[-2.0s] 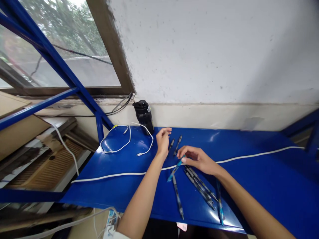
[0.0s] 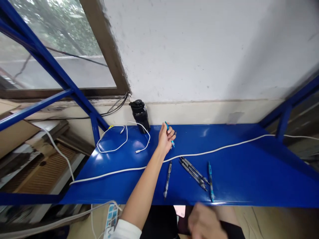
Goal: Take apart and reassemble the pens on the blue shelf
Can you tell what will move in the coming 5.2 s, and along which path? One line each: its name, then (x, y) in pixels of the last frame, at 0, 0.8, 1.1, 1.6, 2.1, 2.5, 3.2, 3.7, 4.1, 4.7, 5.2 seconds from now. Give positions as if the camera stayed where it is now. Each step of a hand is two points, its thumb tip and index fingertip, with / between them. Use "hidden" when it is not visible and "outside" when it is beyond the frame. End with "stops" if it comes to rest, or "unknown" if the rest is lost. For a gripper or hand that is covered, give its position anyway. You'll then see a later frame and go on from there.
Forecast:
teal retractable pen: (170, 134) (171, 134) (172, 134) (173, 133) (172, 133) (174, 132) (175, 132) (177, 132) (176, 130) (172, 128) (171, 128)
left hand: (166, 121)/(169, 124) (168, 123)/(173, 124) (174, 125)/(173, 126) (173, 126)/(174, 124) (169, 123)/(174, 124) (177, 127)/(175, 126) (179, 127)/(177, 126) (179, 127)/(178, 126) (176, 126)/(174, 127) (172, 124)/(170, 125) (171, 124)/(170, 126)
right hand: (188, 219)/(181, 215) (187, 215)/(183, 208) (186, 217)/(182, 212) (186, 224)/(182, 219) (184, 227)/(178, 222) (183, 228)/(177, 220) unknown

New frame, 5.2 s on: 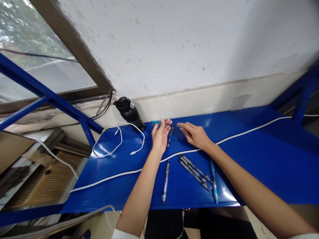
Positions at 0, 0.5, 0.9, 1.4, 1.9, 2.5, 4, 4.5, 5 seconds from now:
teal retractable pen: (165, 124) (165, 124) (171, 125) (175, 126) (177, 127) (177, 127) (175, 125) (174, 129) (174, 129)
left hand: (164, 120)/(164, 121) (163, 120)/(162, 121) (172, 122)/(172, 122) (179, 125)/(179, 124) (181, 125)/(182, 124) (179, 125)/(179, 121) (175, 123)/(177, 122) (174, 123)/(174, 117) (175, 124)/(174, 116)
right hand: (183, 130)/(177, 124) (182, 130)/(177, 124) (182, 131)/(177, 125) (181, 131)/(178, 128) (181, 131)/(178, 130) (181, 132)/(179, 129) (180, 132)/(179, 130) (175, 148)/(168, 140) (175, 146)/(170, 142)

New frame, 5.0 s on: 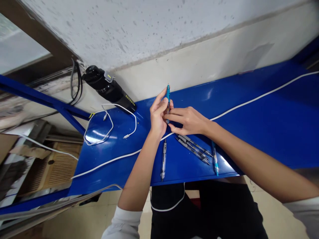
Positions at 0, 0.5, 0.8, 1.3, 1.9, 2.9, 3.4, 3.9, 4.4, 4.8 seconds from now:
teal retractable pen: (168, 104) (165, 105) (151, 104) hidden hidden hidden hidden (153, 111) stops
grey retractable pen: (163, 160) (163, 160) (163, 160) (163, 160) (163, 160) (162, 147) (187, 98) (181, 101) (176, 103) (175, 105)
left hand: (169, 97)/(166, 88) (165, 97)/(162, 85) (158, 98)/(155, 91) (166, 107)/(165, 96) (166, 106)/(162, 98) (163, 99)/(164, 98) (171, 97)/(173, 95) (178, 99)/(186, 97) (174, 98)/(179, 95) (178, 100)/(175, 96)
right hand: (171, 124)/(164, 121) (170, 126)/(162, 118) (169, 126)/(165, 117) (167, 136)/(175, 131) (170, 156)/(164, 145) (167, 144)/(167, 142) (189, 96)/(188, 101) (179, 109)/(177, 110) (179, 108)/(177, 112) (178, 111)/(178, 112)

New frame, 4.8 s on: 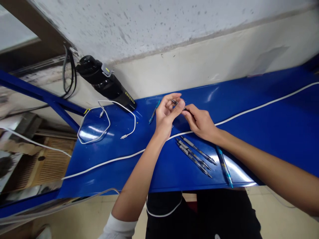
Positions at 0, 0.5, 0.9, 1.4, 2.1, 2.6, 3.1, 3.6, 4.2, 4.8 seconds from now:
grey retractable pen: (181, 108) (182, 107) (181, 108) (182, 106) (181, 107) (178, 115) (181, 107) (182, 106) (182, 105) (181, 107)
left hand: (185, 102)/(181, 97) (186, 103)/(183, 98) (185, 102)/(182, 102) (185, 103)/(182, 100) (186, 103)/(184, 101) (190, 105)/(190, 107) (181, 102)/(185, 98) (180, 100)/(181, 97) (181, 99)/(180, 100) (181, 101)/(182, 101)

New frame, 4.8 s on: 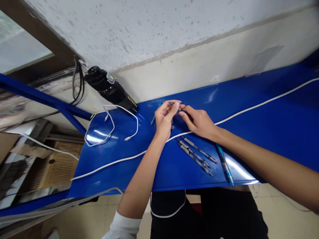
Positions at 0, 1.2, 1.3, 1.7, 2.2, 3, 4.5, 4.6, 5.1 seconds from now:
grey retractable pen: (179, 108) (176, 109) (176, 109) (176, 109) (176, 112) (176, 114) (169, 104) (165, 103) (164, 102)
left hand: (179, 103)/(181, 103) (175, 101)/(178, 102) (174, 101)/(178, 102) (176, 101)/(178, 103) (179, 101)/(181, 105) (180, 102)/(181, 105) (171, 99)/(171, 100) (167, 97)/(168, 98) (161, 95)/(165, 97)
right hand: (181, 114)/(181, 116) (181, 115)/(181, 116) (181, 115)/(181, 116) (180, 116)/(181, 117) (179, 118)/(180, 119) (179, 119)/(179, 119) (182, 113)/(178, 112) stops

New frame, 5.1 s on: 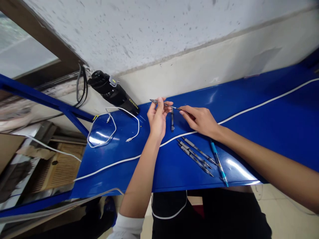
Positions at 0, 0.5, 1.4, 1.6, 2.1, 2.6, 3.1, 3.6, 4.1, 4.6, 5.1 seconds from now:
grey retractable pen: (164, 104) (168, 105) (173, 106) (175, 108) (177, 108) (177, 108) (179, 106) stops
left hand: (161, 97)/(166, 99) (169, 99)/(170, 100) (181, 105)/(177, 104) (184, 106)/(179, 104) (186, 107)/(181, 105) (187, 108)/(184, 103) (183, 104)/(182, 104) stops
right hand: (182, 114)/(177, 111) (182, 114)/(178, 112) (183, 114)/(180, 111) (182, 115)/(184, 111) (183, 114)/(186, 113) (182, 115)/(184, 111) (183, 113)/(184, 110) (183, 112)/(184, 111) (183, 111)/(184, 111) (183, 111)/(184, 113) (182, 113)/(184, 110)

